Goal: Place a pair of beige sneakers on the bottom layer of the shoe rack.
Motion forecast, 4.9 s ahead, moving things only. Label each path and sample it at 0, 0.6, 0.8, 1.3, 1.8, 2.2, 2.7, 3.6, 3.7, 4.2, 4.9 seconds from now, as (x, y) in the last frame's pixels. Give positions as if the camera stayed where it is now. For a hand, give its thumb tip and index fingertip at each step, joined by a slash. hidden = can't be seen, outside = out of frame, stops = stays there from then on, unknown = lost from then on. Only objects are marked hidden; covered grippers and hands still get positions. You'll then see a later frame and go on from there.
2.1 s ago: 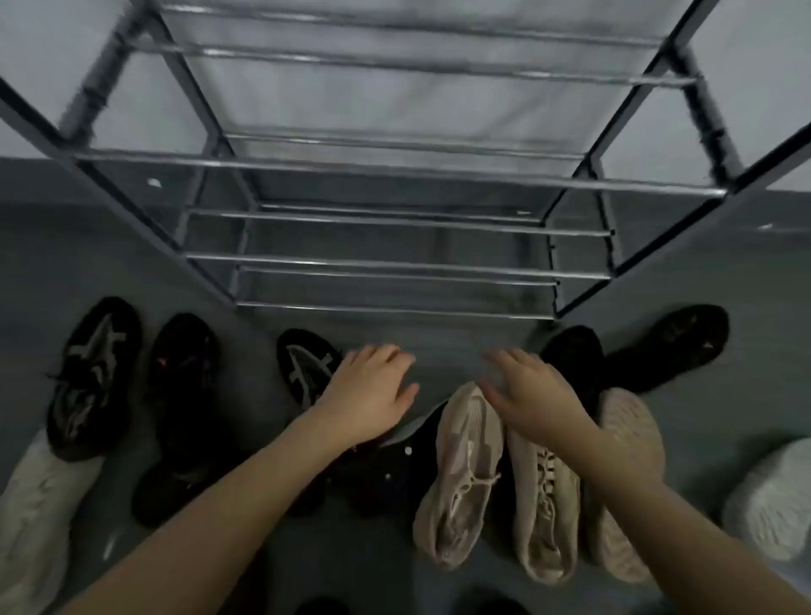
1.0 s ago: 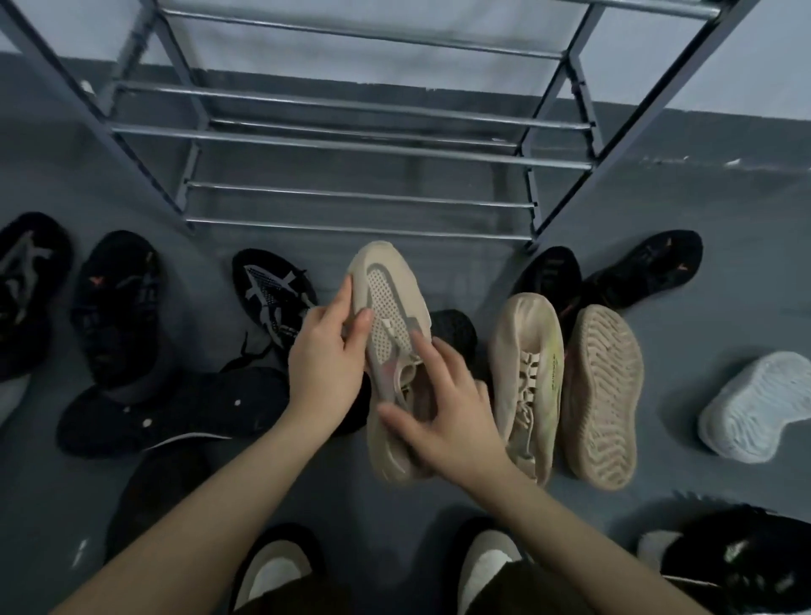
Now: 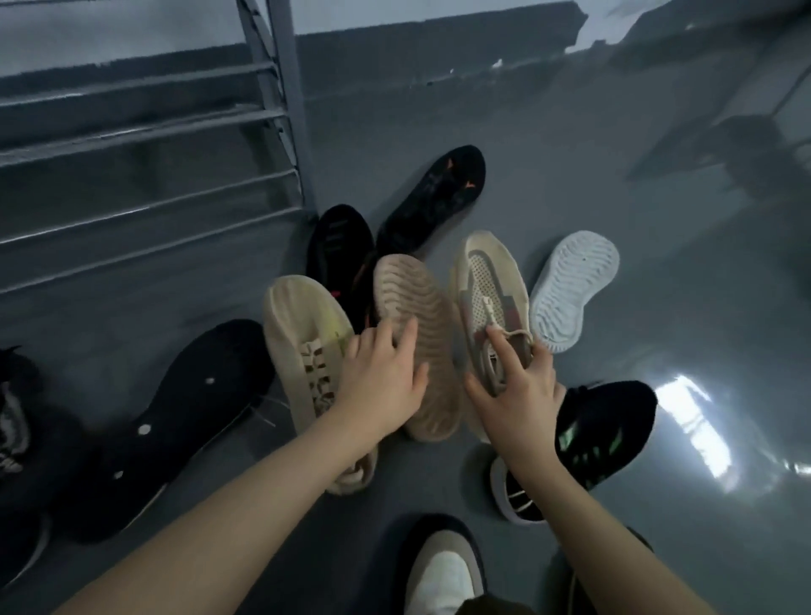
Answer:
beige sneaker with grey and pink mesh: (492, 327) (502, 335) (490, 315) (216, 335) (190, 366) (205, 359) (191, 384) (261, 428) stops
beige sneaker with yellow-green accent: (417, 342) (411, 343) (400, 316) (136, 399) (144, 409) (105, 414) (93, 417) (161, 389) (168, 384) (164, 365) (120, 380)
beige sneaker with yellow-green accent: (317, 374) (317, 374) (317, 374) (317, 374) (317, 374) (317, 374) (317, 374) (310, 370) (317, 373) (319, 365) (286, 330)
left hand: (428, 357)/(412, 307) (458, 358)/(430, 293) (449, 348)/(423, 269) (172, 409)/(104, 329) (190, 505)/(145, 443) (84, 460)/(96, 400) (172, 488)/(87, 432) (213, 447)/(160, 394) (229, 442)/(171, 379) (222, 425)/(174, 370) (189, 431)/(156, 380)
right hand: (467, 369)/(490, 326) (476, 374)/(492, 341) (465, 361)/(479, 324) (226, 394)/(240, 338) (210, 425)/(212, 372) (214, 415)/(221, 362) (198, 440)/(209, 383) (302, 493)/(307, 404) (311, 510)/(309, 405) (332, 459)/(319, 409) (303, 419)/(294, 367)

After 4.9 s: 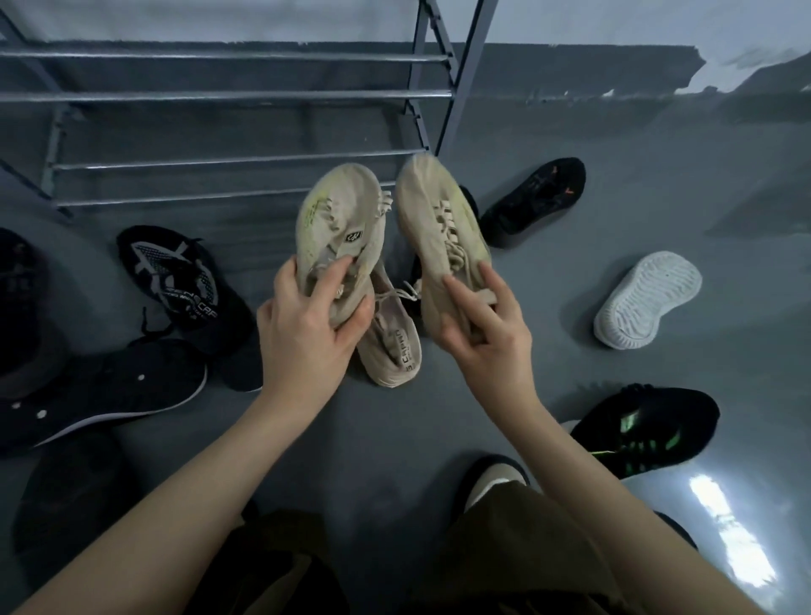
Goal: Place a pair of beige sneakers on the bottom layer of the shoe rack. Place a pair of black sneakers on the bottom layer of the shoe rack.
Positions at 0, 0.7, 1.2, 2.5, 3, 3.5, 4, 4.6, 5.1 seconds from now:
beige sneaker with yellow-green accent: (340, 247) (277, 266) (142, 217) (139, 138) stops
beige sneaker with yellow-green accent: (444, 247) (355, 277) (242, 206) (201, 126) (196, 132) (201, 142) stops
black sneaker with green accents and white midsole: (89, 393) (89, 393) (89, 393) (89, 393) (89, 393) (89, 393) (89, 393) (102, 393) (122, 332)
left hand: (369, 298)/(346, 262) (298, 322)/(292, 277) (150, 275)/(152, 231) (162, 192)/(146, 159) (155, 190)/(109, 137) (129, 208)/(99, 181) (109, 341)/(111, 329) (166, 411)/(141, 330) (158, 339)/(100, 248)
right hand: (445, 314)/(444, 275) (346, 342)/(352, 289) (256, 283)/(242, 233) (192, 186)/(185, 145) (185, 196)/(176, 169) (170, 196)/(165, 164) (146, 332)/(160, 268) (193, 333)/(185, 289) (228, 332)/(233, 287)

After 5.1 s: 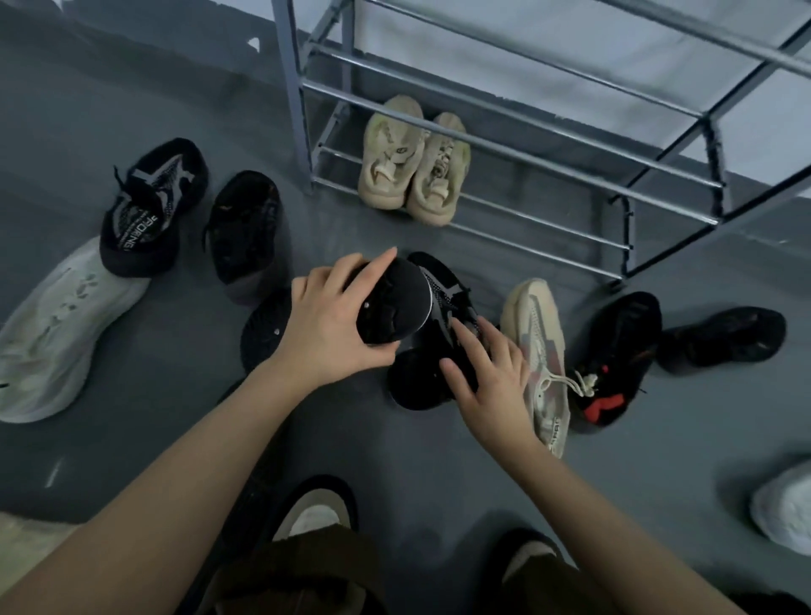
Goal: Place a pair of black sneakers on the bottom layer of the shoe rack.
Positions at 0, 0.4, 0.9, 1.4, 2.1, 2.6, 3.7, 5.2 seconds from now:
black sneaker with green accents and white midsole: (345, 314) (402, 238) (376, 313) (379, 304) (358, 314) (353, 358) stops
black sneaker with grey stripes: (153, 208) (153, 208) (153, 208) (153, 208) (153, 208) (153, 208) (204, 201) (367, 283)
left hand: (397, 345)/(388, 250) (442, 282)/(379, 185) (384, 384)/(358, 326) (390, 353)/(364, 304) (350, 393)/(333, 332) (234, 263)/(210, 226) (193, 248)/(150, 223) (381, 348)/(374, 310)
right hand: (443, 360)/(454, 319) (430, 274)/(444, 218) (400, 364)/(402, 338) (420, 337)/(426, 313) (358, 368)/(356, 342) (278, 263)/(275, 241) (193, 227)/(186, 199) (440, 357)/(444, 318)

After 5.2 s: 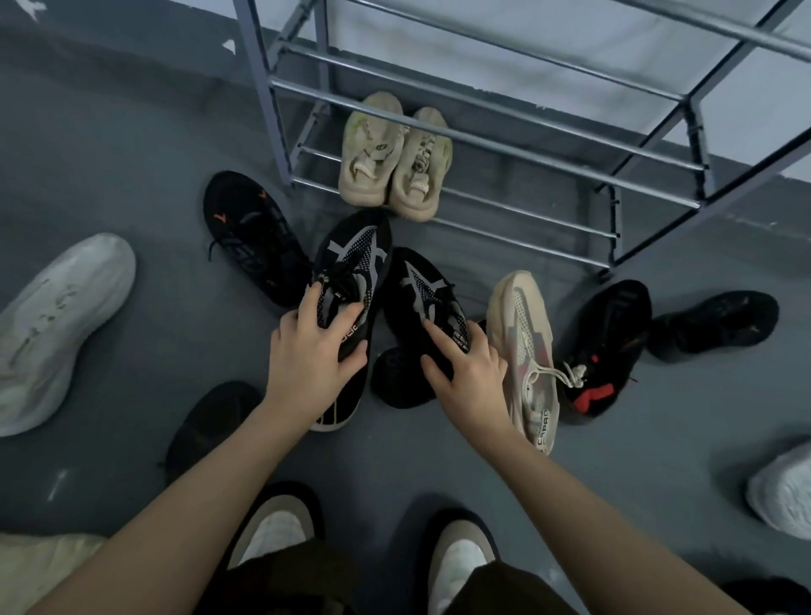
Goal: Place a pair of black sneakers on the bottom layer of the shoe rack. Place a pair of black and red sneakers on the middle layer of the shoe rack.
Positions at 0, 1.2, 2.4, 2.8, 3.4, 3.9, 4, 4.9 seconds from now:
black sneaker with grey stripes: (348, 281) (482, 173) (485, 174) (483, 182) stops
black sneaker with grey stripes: (428, 311) (547, 199) (535, 194) stops
black and red sneaker: (209, 431) (209, 431) (209, 431) (209, 431) (209, 431) (205, 463) (197, 457) (488, 360)
left hand: (363, 346)/(355, 308) (498, 217)/(501, 192) (486, 225)/(498, 194) (436, 208)/(427, 187) (184, 384)/(166, 349) (262, 456)/(193, 392) (253, 449)/(189, 393) (533, 359)/(507, 245)
right hand: (423, 353)/(426, 314) (535, 226)/(548, 201) (513, 226)/(522, 200) (468, 225)/(467, 202) (212, 367)/(208, 338) (238, 410)/(237, 389) (224, 402)/(222, 382) (552, 295)/(567, 249)

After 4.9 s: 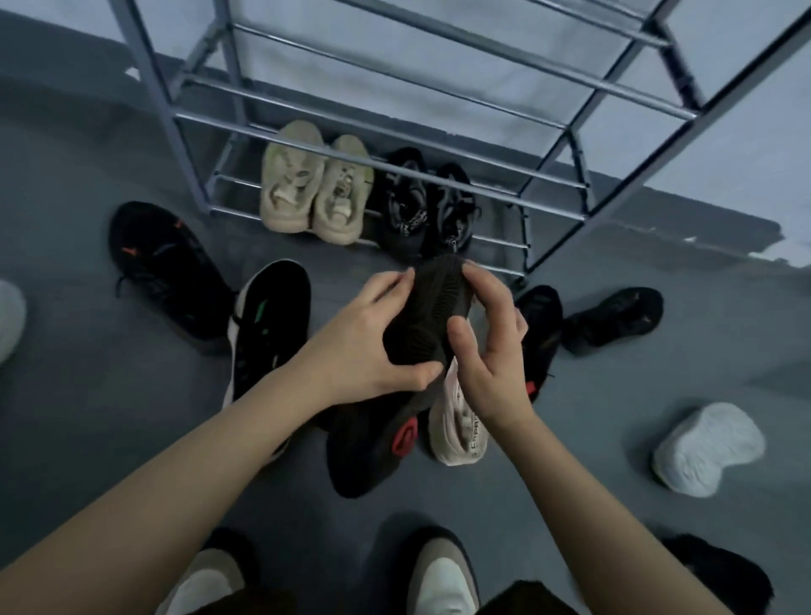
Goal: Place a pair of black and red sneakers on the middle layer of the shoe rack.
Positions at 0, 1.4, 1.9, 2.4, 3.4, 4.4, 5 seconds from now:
black and red sneaker: (399, 374) (333, 371) (349, 380) (489, 301) (498, 327) (493, 308) (341, 164)
black and red sneaker: (537, 336) (537, 336) (537, 336) (537, 336) (525, 386) (547, 334) (456, 176)
left hand: (441, 368)/(416, 264) (386, 464)/(329, 376) (373, 458)/(354, 379) (494, 373)/(480, 318) (504, 394)/(494, 335) (500, 382)/(489, 314) (385, 245)/(345, 160)
right hand: (454, 308)/(465, 266) (357, 380)/(359, 350) (374, 394)/(364, 368) (526, 345)/(529, 328) (521, 396)/(539, 370) (534, 407)/(559, 365) (435, 260)/(460, 200)

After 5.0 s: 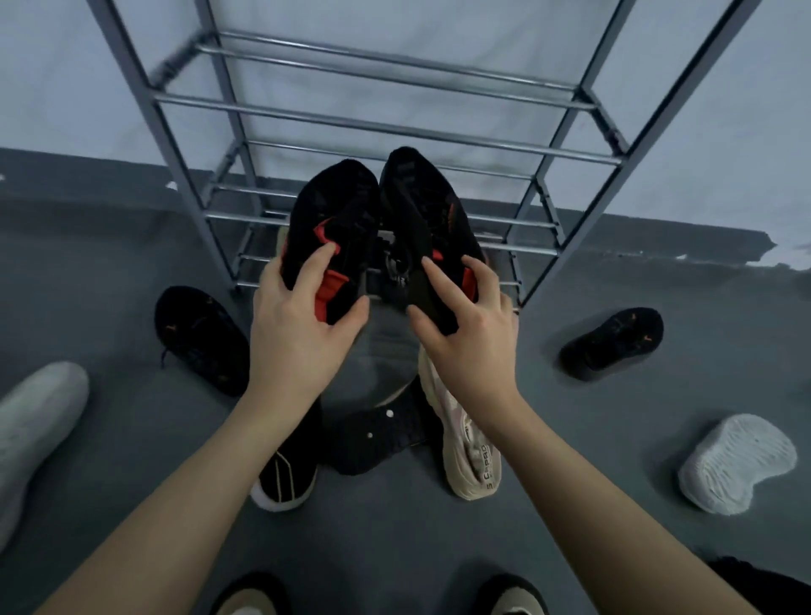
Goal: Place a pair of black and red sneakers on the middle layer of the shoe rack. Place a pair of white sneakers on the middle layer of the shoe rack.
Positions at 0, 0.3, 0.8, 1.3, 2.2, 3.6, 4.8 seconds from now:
black and red sneaker: (329, 241) (293, 206) (292, 171) (292, 184) stops
black and red sneaker: (428, 235) (375, 191) (357, 170) (361, 187) stops
white sneaker with black sole: (378, 429) (378, 429) (378, 429) (378, 429) (378, 429) (351, 395) (343, 410)
left hand: (368, 297)/(332, 238) (321, 243)/(292, 198) (315, 197)/(288, 159) (310, 216)/(284, 176) (274, 277)/(257, 244) (347, 438)/(331, 399) (326, 445)/(318, 418)
right hand: (412, 304)/(426, 255) (350, 241)/(363, 201) (323, 208)/(343, 181) (324, 221)/(334, 201) (326, 277)/(323, 241) (396, 413)/(395, 379) (352, 426)/(353, 397)

